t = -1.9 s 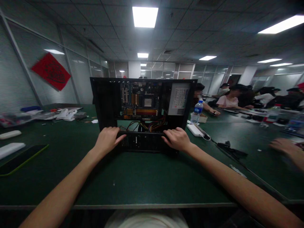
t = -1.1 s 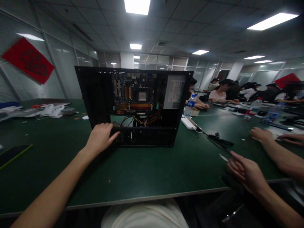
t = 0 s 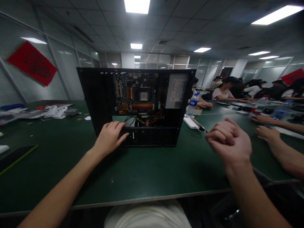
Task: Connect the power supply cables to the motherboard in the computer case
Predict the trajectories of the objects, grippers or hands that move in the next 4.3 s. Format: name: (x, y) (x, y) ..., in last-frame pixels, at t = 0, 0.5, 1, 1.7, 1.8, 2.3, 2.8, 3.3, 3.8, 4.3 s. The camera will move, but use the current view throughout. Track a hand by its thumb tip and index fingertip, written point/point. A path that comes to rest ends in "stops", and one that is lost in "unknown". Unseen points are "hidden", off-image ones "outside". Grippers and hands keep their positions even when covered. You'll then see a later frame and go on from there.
multicolored power cable bundle with black connectors: (149, 121) (149, 121) (149, 121) (151, 120) (151, 120) (152, 119) (147, 108) (146, 106) (151, 99) (157, 126)
left hand: (127, 133)/(126, 126) (197, 168)/(177, 148) (151, 142)/(144, 138) (147, 124)/(141, 124) (149, 126)/(141, 124) (150, 125)/(145, 120) (146, 105)/(142, 109) (145, 98)/(145, 98) (141, 122)/(146, 118) (151, 131)/(155, 131)
right hand: (222, 128)/(236, 142) (206, 111)/(211, 135) (233, 139)/(246, 155) (238, 153)/(253, 168) (233, 153)/(248, 170) (207, 140)/(218, 155) (146, 124)/(146, 119) (146, 121)/(142, 119) (146, 108)/(153, 115) (159, 140)/(161, 141)

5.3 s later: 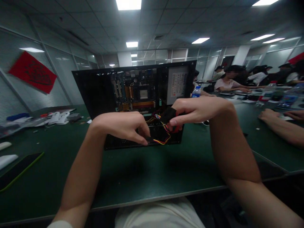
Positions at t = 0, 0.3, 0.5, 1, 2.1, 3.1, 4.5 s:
multicolored power cable bundle with black connectors: (164, 124) (165, 124) (165, 125) (167, 118) (166, 119) (162, 116) (164, 119)
left hand: (149, 149)/(152, 146) (153, 146)/(159, 144) (151, 150)/(161, 143) (163, 123)/(160, 119) (161, 122)/(162, 100) (155, 114)/(157, 95) (157, 118)/(163, 98)
right hand: (170, 130)/(173, 133) (170, 128)/(171, 131) (170, 128)/(170, 131) (169, 118)/(170, 123) (161, 115)/(166, 121) (153, 116)/(148, 114) (154, 118)/(161, 119)

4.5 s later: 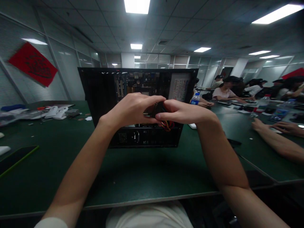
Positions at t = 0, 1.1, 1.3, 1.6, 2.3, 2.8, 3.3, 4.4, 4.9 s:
multicolored power cable bundle with black connectors: (163, 122) (162, 121) (162, 118) (157, 107) (153, 113) (146, 116) (143, 120) stops
left hand: (156, 120)/(164, 101) (156, 116)/(161, 100) (156, 114)/(160, 98) (150, 109)/(151, 91) (147, 106)/(145, 98) (142, 108)/(144, 107) (139, 115)/(141, 114) stops
right hand: (155, 119)/(161, 121) (154, 117)/(152, 116) (154, 114)/(150, 113) (161, 97)/(154, 92) (156, 103)/(149, 100) (151, 108)/(148, 107) (149, 116)/(150, 116) (147, 115)/(147, 115) (146, 116)/(144, 115)

